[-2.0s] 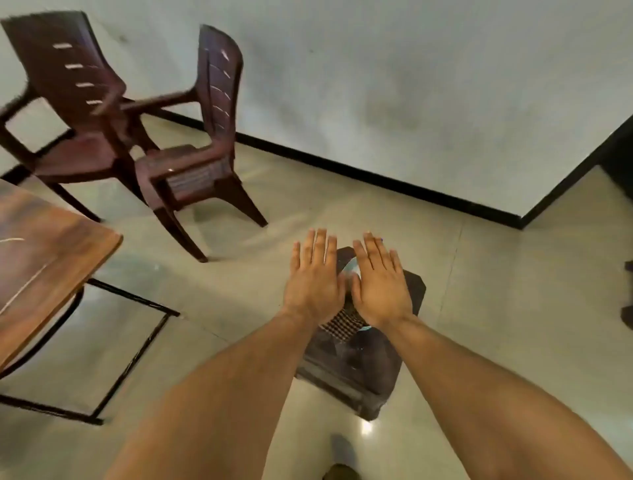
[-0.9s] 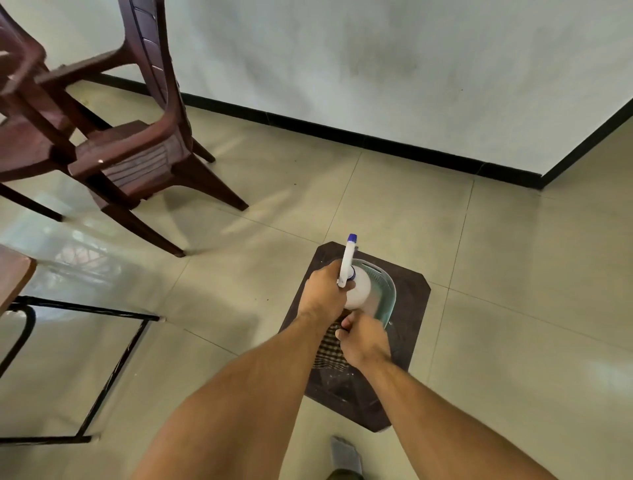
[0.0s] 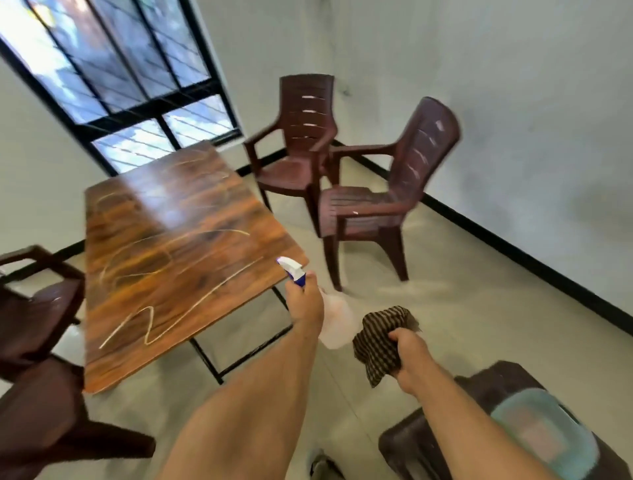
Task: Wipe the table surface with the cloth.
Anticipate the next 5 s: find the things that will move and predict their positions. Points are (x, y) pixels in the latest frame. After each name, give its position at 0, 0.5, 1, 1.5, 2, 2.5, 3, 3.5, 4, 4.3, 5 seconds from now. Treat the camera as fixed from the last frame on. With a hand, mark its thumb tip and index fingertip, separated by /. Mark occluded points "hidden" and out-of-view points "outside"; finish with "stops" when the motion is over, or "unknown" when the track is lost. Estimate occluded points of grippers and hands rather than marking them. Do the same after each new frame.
white spray bottle: (331, 315) (240, 310) (239, 266) (240, 261) (228, 262) (225, 281) (219, 298) (194, 320) (169, 341) (175, 337) (214, 299)
brown checkered cloth: (379, 341) (270, 285) (284, 219) (258, 224) (257, 237) (267, 261) (270, 274) (257, 270) (233, 281) (220, 286) (278, 241)
left hand: (311, 275)/(308, 280) (240, 269)/(238, 275) (243, 236)/(245, 239) (245, 233)/(241, 242) (235, 238)/(237, 243) (238, 255)/(237, 259) (234, 269)/(229, 274) (210, 289)/(208, 295) (183, 304)/(184, 309) (187, 301)/(188, 305) (220, 266)/(219, 272)
right hand: (392, 338)/(385, 332) (269, 266)/(268, 269) (278, 207)/(282, 211) (256, 233)/(242, 218) (242, 251)/(233, 247) (263, 264)/(250, 261) (269, 284)/(254, 278) (255, 278)/(253, 276) (236, 296)/(233, 292) (208, 305)/(201, 285) (267, 258)/(274, 238)

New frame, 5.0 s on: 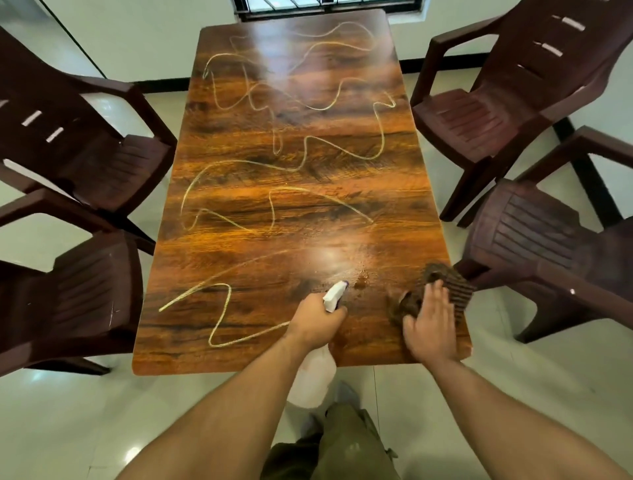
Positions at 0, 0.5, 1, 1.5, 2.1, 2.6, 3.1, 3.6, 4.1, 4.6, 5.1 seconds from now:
white spray bottle: (315, 368) (303, 352) (282, 353) (230, 378) (178, 408) (135, 407) (118, 402) (106, 393) (102, 328) (79, 314) (62, 330)
brown checkered cloth: (435, 294) (392, 256) (337, 275) (341, 316) (348, 318) (297, 316) (234, 326) (244, 313) (204, 292) (199, 309) (168, 329)
left hand: (342, 310)/(336, 318) (326, 293)/(325, 296) (310, 298)/(311, 295) (273, 329)/(270, 331) (225, 361)/(222, 361) (182, 358)/(178, 364) (153, 353)/(155, 357) (151, 343)/(153, 347) (148, 290)/(147, 296) (132, 286)/(128, 289) (118, 307)/(118, 309)
right hand: (408, 316)/(432, 286) (378, 272)/(403, 238) (344, 307)/(337, 271) (346, 340)/(354, 306) (312, 332)/(342, 309) (270, 331)/(299, 308) (229, 348)/(246, 316) (227, 334)/(252, 305) (197, 313)/(219, 284) (178, 332)/(203, 302) (147, 348)/(177, 323)

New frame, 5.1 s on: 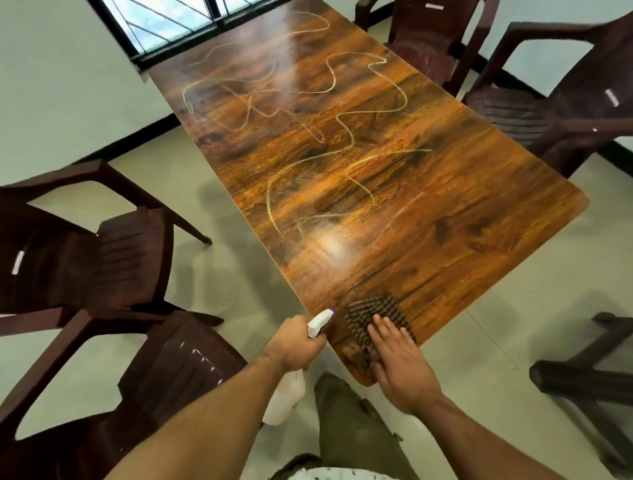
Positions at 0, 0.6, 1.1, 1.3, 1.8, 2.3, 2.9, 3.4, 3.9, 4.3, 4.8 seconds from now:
white spray bottle: (287, 389) (274, 319) (275, 258) (275, 237) (293, 202) (334, 179) (360, 168) (383, 146) (408, 127) (405, 119) (393, 114)
brown checkered cloth: (376, 324) (370, 265) (390, 240) (376, 244) (366, 229) (417, 197) (420, 177) (450, 157) (505, 147) (500, 132) (477, 117)
left hand: (322, 334)/(317, 338) (310, 273)/(303, 284) (319, 235)/(309, 240) (321, 219)/(316, 222) (341, 190)/(343, 193) (379, 170)/(376, 173) (400, 157)/(395, 154) (423, 127)/(416, 134) (453, 107)/(449, 105) (448, 99)/(442, 102) (430, 95)/(426, 96)
right hand: (374, 350)/(377, 314) (362, 287)/(374, 260) (365, 253)/(389, 233) (344, 247)/(376, 240) (345, 222)/(376, 223) (390, 196)/(418, 192) (386, 181)/(418, 171) (429, 157)/(461, 155) (483, 141)/(515, 147) (482, 134)/(510, 128) (458, 120)/(481, 108)

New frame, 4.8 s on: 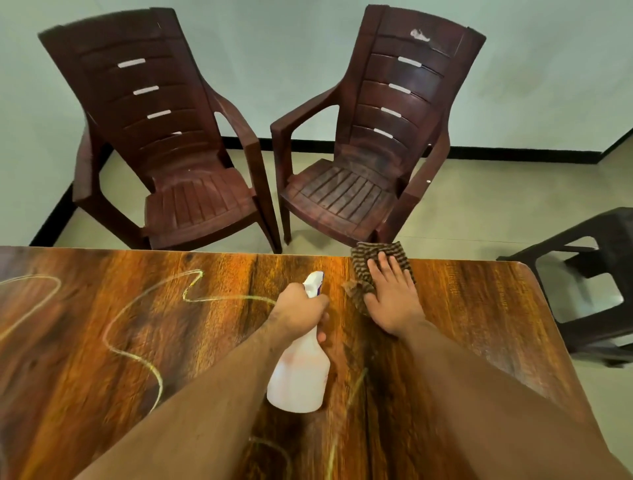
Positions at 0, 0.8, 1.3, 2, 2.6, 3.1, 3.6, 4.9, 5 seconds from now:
white spray bottle: (301, 365) outside outside outside outside outside outside outside outside
brown checkered cloth: (378, 271) (405, 411) (397, 452) outside outside outside outside outside outside
left hand: (320, 300)/(314, 302) (325, 454)/(319, 463) outside outside outside outside outside outside outside
right hand: (364, 289)/(369, 255) (411, 453)/(406, 390) outside/(385, 437) outside outside outside outside outside outside

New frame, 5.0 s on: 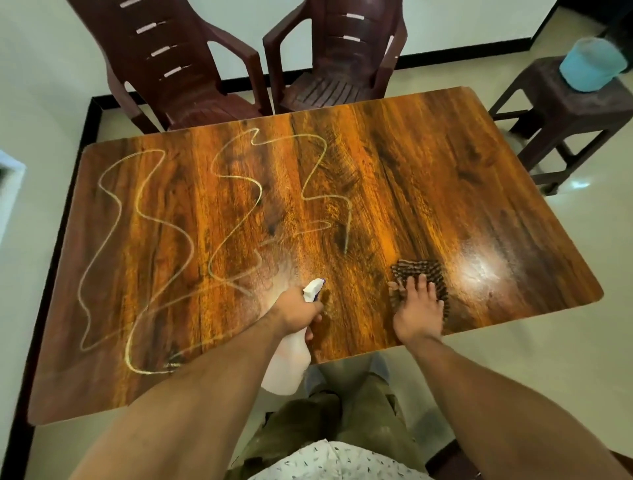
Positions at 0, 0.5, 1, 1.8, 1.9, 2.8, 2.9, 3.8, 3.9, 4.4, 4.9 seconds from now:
white spray bottle: (289, 356) (294, 316) (307, 263) (295, 223) (295, 217) (288, 168) (287, 163) (263, 174) (261, 180) (271, 193) (274, 223)
brown checkered cloth: (417, 283) (379, 240) (364, 193) (340, 179) (350, 154) (313, 130) (319, 129) (272, 120) (301, 116) (323, 132) (306, 173)
left hand: (317, 307)/(312, 302) (313, 268)/(313, 275) (321, 216)/(319, 223) (306, 182)/(305, 189) (306, 177)/(305, 184) (298, 127)/(294, 134) (297, 122)/(293, 130) (271, 136)/(262, 141) (269, 142)/(260, 145) (284, 153)/(279, 165) (289, 179)/(288, 187)
right hand: (396, 304)/(400, 275) (363, 250)/(374, 231) (344, 217)/(354, 197) (349, 188)/(345, 170) (344, 167)/(350, 149) (315, 145)/(310, 131) (325, 140)/(318, 126) (282, 135)/(274, 118) (301, 124)/(303, 105) (309, 156)/(314, 133) (303, 196)/(299, 173)

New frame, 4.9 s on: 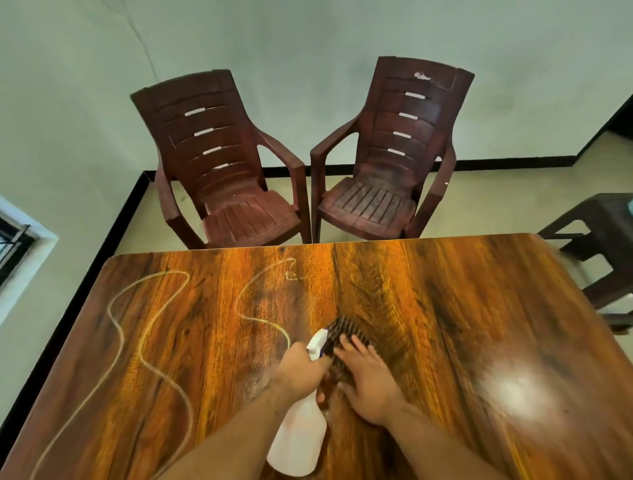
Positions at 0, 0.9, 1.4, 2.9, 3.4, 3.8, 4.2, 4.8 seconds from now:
white spray bottle: (300, 429) outside outside outside outside outside outside (234, 443)
brown checkered cloth: (346, 341) (390, 421) outside outside outside outside (275, 469) (304, 373)
left hand: (326, 360)/(324, 368) outside outside outside outside outside outside (264, 374)/(262, 379)
right hand: (340, 375)/(337, 338) (406, 437)/(398, 400) outside outside outside outside/(302, 479) outside/(276, 467) (284, 409)/(294, 373)

